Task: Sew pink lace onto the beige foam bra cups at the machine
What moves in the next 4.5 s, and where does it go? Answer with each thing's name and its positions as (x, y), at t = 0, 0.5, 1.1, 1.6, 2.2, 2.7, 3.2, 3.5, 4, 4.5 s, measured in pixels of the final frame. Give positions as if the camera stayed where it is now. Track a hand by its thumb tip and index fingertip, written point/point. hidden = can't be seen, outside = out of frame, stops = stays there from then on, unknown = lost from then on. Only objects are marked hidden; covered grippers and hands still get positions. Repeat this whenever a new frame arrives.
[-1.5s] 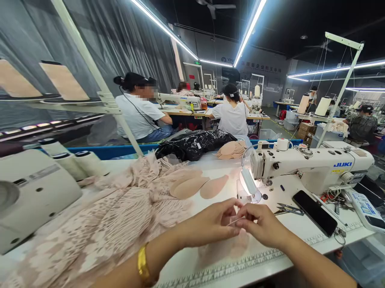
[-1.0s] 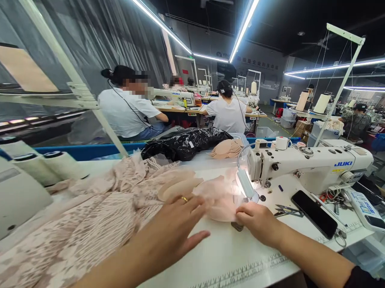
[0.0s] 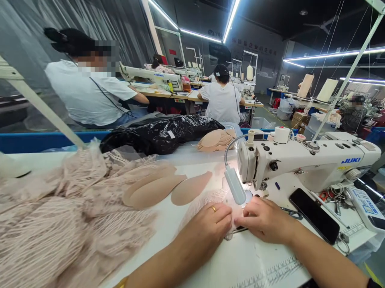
beige foam bra cup: (221, 217) (221, 214) (221, 214) (224, 200) (222, 196) (213, 222) (196, 272) outside (213, 278) (220, 271)
pink lace piece: (203, 206) (203, 205) (203, 206) (211, 191) (208, 189) (206, 212) (181, 255) (197, 267) (206, 258) (214, 252)
left hand: (224, 221)/(228, 233) (230, 216)/(234, 222) (232, 218)/(235, 223) (235, 205)/(237, 209) (234, 199)/(226, 210) (203, 238)/(223, 227) (182, 273)/(197, 266) (194, 287)/(205, 248) (202, 247)/(205, 245) (217, 238)/(226, 230)
right hand: (247, 219)/(241, 226) (250, 209)/(251, 223) (249, 213)/(244, 219) (252, 207)/(252, 216) (252, 208)/(251, 216) (226, 224)/(232, 205) (211, 282)/(218, 243) (232, 247)/(231, 216) (223, 277)/(235, 220) (227, 260)/(236, 216)

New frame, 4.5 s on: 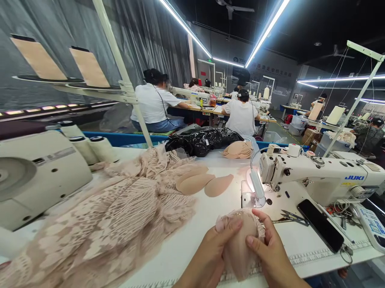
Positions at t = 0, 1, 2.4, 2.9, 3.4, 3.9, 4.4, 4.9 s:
beige foam bra cup: (241, 244) (253, 237) (260, 229) (256, 227) (255, 212) (254, 208) (254, 207) (254, 203)
pink lace piece: (238, 230) (258, 246) (264, 240) (257, 234) (256, 217) (255, 214) (255, 212) (255, 208)
left hand: (243, 217)/(246, 217) (245, 246)/(243, 248) (249, 230)/(248, 239) unknown
right hand: (248, 235)/(252, 210) (257, 211)/(255, 223) (270, 209)/(266, 215) (268, 214)/(267, 222) (273, 203)/(266, 206) (269, 206)/(263, 205) (268, 204)/(266, 211) (267, 204)/(260, 207)

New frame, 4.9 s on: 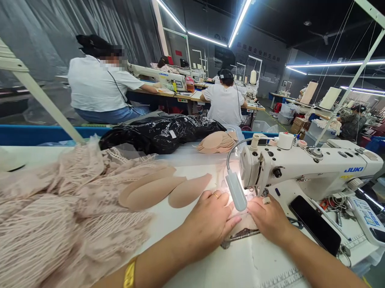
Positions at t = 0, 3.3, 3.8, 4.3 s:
beige foam bra cup: (239, 210) (240, 216) (237, 208) (228, 192)
pink lace piece: (241, 216) (234, 203) (230, 196) (223, 182)
left hand: (239, 216)/(232, 221) (228, 224)/(229, 227) unknown
right hand: (256, 207)/(247, 213) (256, 213)/(248, 217) (253, 219)/(248, 227) (255, 211)/(248, 216)

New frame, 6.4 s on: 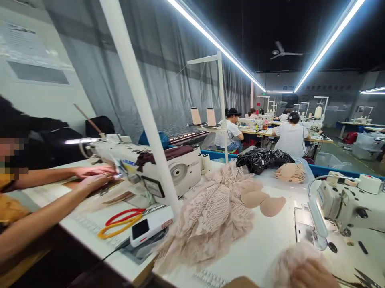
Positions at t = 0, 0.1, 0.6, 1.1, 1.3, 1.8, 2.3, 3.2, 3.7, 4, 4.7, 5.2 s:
beige foam bra cup: (256, 198) (256, 198) (256, 198) (256, 198) (256, 198) (256, 198) (256, 198) (256, 198) (256, 198) (259, 199) (295, 254) (300, 232)
pink lace piece: hidden hidden (226, 184) (235, 201) (266, 242) (281, 266) (307, 257) (296, 277) (296, 285) (292, 280) (295, 284) (300, 251)
metal thread snips: (367, 279) (367, 279) hidden hidden hidden (298, 256) (360, 282) (378, 277) stops

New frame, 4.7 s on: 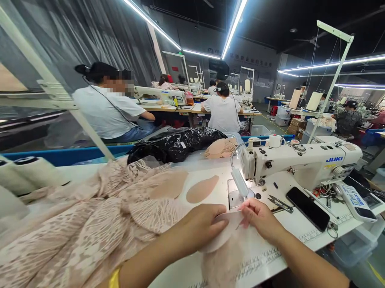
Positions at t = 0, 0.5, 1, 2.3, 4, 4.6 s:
beige foam bra cup: (224, 230) (224, 209) (230, 213) (235, 209) (218, 243) (230, 250)
pink lace piece: (226, 254) (225, 226) (213, 212) (215, 210) (210, 237) (219, 242)
left hand: (224, 224)/(214, 233) (223, 212)/(210, 215) (222, 221)/(226, 230) (236, 213)/(243, 216) (215, 248)/(221, 234) (217, 231)/(217, 228)
right hand: (240, 208)/(240, 215) (241, 212)/(233, 217) (245, 214)/(239, 222) (251, 211)/(244, 214) (228, 249)/(233, 216) (248, 267)/(250, 233)

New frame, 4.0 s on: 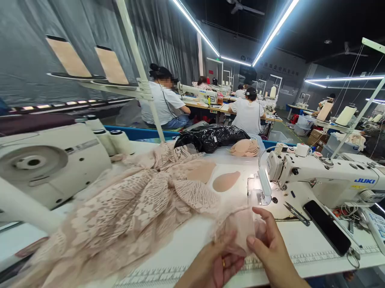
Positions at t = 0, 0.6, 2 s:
beige foam bra cup: (241, 230) (248, 240) (254, 221)
pink lace piece: (230, 224) (236, 231) (255, 229)
left hand: (238, 234)/(240, 224) (239, 220)/(238, 217) unknown
right hand: (248, 238)/(252, 211) (261, 263)/(264, 233) (265, 205)/(263, 211)

